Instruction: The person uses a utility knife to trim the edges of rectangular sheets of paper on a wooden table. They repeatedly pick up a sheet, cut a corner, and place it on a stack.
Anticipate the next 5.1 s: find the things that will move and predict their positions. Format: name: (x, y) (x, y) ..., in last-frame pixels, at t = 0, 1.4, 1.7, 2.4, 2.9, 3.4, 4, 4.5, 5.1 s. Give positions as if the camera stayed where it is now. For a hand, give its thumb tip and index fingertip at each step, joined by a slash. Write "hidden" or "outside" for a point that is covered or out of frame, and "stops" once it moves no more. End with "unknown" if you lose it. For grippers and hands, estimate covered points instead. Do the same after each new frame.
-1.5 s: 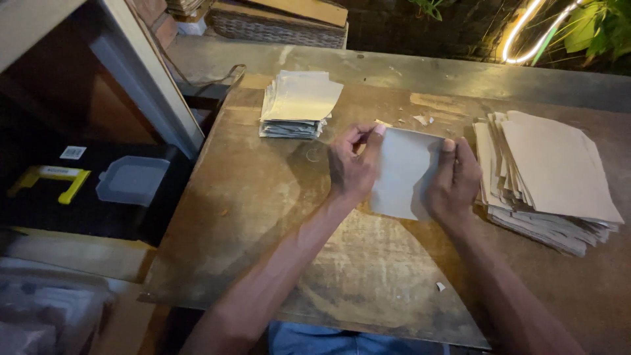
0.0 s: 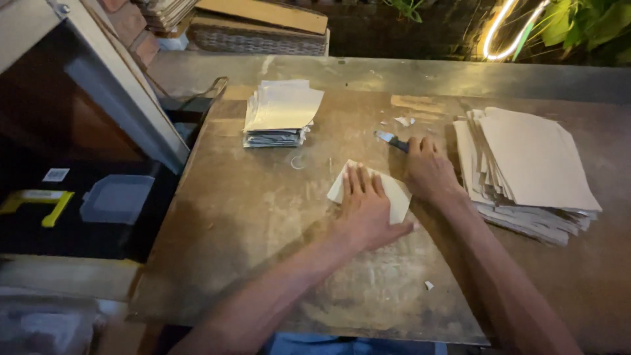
utility knife with dark handle: (397, 143) (392, 185) (387, 179) (386, 174) (382, 170) (379, 164) (377, 157) hidden hidden
off-white paper sheet: (370, 192) (352, 166) stops
left hand: (414, 229)/(375, 178) (368, 172)/(358, 150) (372, 191)/(345, 140) (371, 189)/(333, 145) stops
right hand: (415, 165)/(413, 145) (408, 188)/(400, 181) (392, 188)/(398, 178) (395, 183)/(405, 184) (393, 178)/(403, 178) (389, 170)/(399, 171) (391, 168)/(392, 161) (389, 169)/(382, 154) (371, 161)/(368, 148)

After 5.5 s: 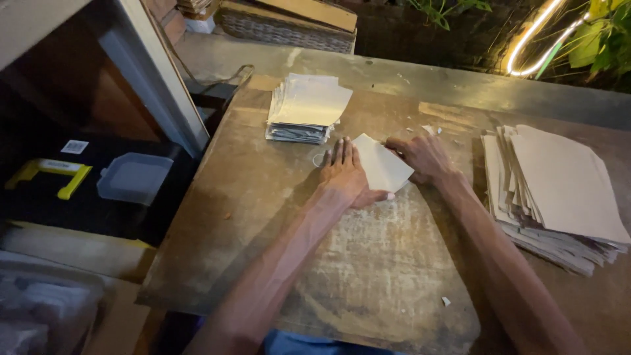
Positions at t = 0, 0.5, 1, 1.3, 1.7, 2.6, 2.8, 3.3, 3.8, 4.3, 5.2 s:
utility knife with dark handle: hidden (406, 129) (424, 142) stops
off-white paper sheet: (375, 167) (376, 167) (381, 169) (383, 167) (386, 170) (403, 161) (411, 184) (409, 167) (407, 150) (392, 148) (384, 98)
left hand: (391, 198)/(354, 147) (392, 196)/(356, 145) (391, 204)/(368, 133) (391, 203)/(373, 132) (393, 203)/(378, 131) (385, 141)/(388, 124) (389, 183)/(428, 158) (379, 151)/(413, 122) (406, 158)/(400, 137) (383, 136)/(379, 124) (354, 121)/(355, 128)
right hand: (389, 149)/(390, 148) (400, 133)/(405, 132) (406, 159)/(410, 146) (392, 178)/(402, 148) (399, 173)/(413, 151) (425, 175)/(424, 170) (434, 141)/(422, 162) (425, 168)/(432, 147) (424, 155)/(430, 137) (394, 174)/(409, 148) (426, 149)/(426, 151)

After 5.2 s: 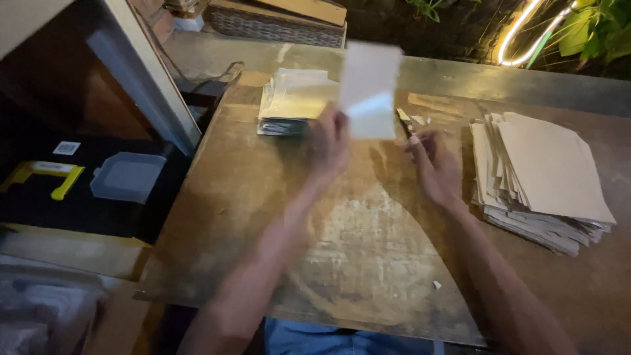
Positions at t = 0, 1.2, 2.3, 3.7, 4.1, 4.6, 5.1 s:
off-white paper sheet: (369, 91) (299, 92) (292, 93) stops
off-white paper sheet: (551, 167) (545, 163) (545, 159) (377, 131) (396, 144) (405, 147) (403, 160)
left hand: (341, 115)/(343, 122) (305, 95)/(296, 81) (358, 128)/(354, 109) (351, 117)/(365, 117) (369, 132)/(380, 138) (431, 178)/(387, 108) (383, 140)/(385, 139)
right hand: (413, 140)/(412, 142) (498, 163)/(499, 158) (509, 150)/(512, 137) (489, 124)/(462, 124) (457, 124)/(430, 122) (432, 133)/(399, 126) (403, 140)/(392, 154)

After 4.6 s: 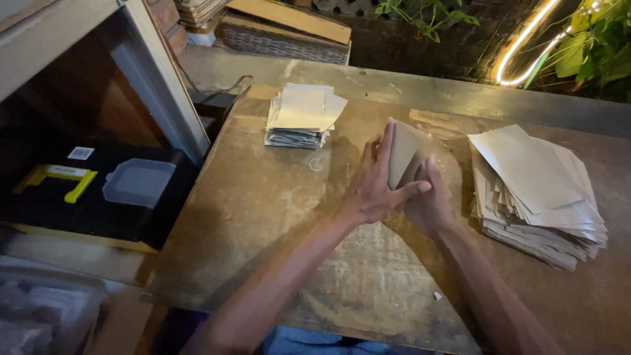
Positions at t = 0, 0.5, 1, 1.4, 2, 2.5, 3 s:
off-white paper sheet: (407, 158) (405, 171) (406, 171) (410, 172) (410, 172) (405, 182) (403, 183)
left hand: (432, 188)/(390, 122) (385, 152)/(387, 151) (393, 151)/(384, 144) (398, 155)/(391, 151) (402, 158)/(394, 150) (388, 149)/(389, 155) (383, 146)/(384, 159)
right hand: (432, 146)/(401, 139) (404, 152)/(394, 166) (428, 153)/(416, 161) (435, 150)/(418, 162) (436, 150)/(414, 164) (440, 160)/(425, 173) (443, 160)/(426, 169)

